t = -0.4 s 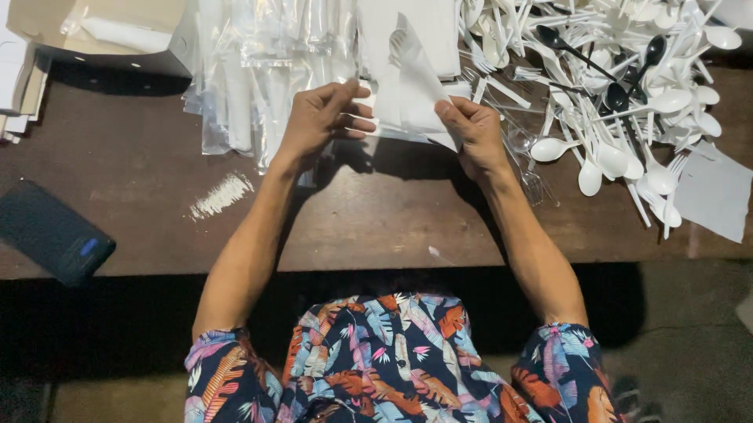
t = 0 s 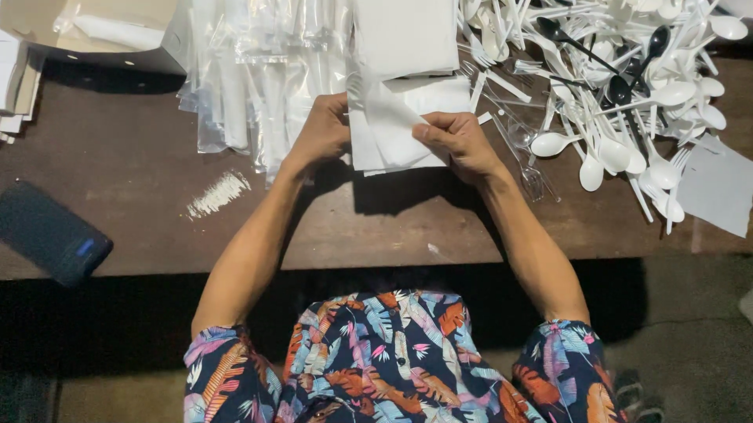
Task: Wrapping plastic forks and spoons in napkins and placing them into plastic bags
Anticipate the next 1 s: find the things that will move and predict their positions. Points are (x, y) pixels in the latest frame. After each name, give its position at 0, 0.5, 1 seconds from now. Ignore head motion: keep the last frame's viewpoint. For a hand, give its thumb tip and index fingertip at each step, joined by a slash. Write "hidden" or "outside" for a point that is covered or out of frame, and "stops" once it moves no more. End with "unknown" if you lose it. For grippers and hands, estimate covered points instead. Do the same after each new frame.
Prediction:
left hand: (388, 130)/(384, 107) (386, 132)/(382, 115) (382, 107)/(373, 119)

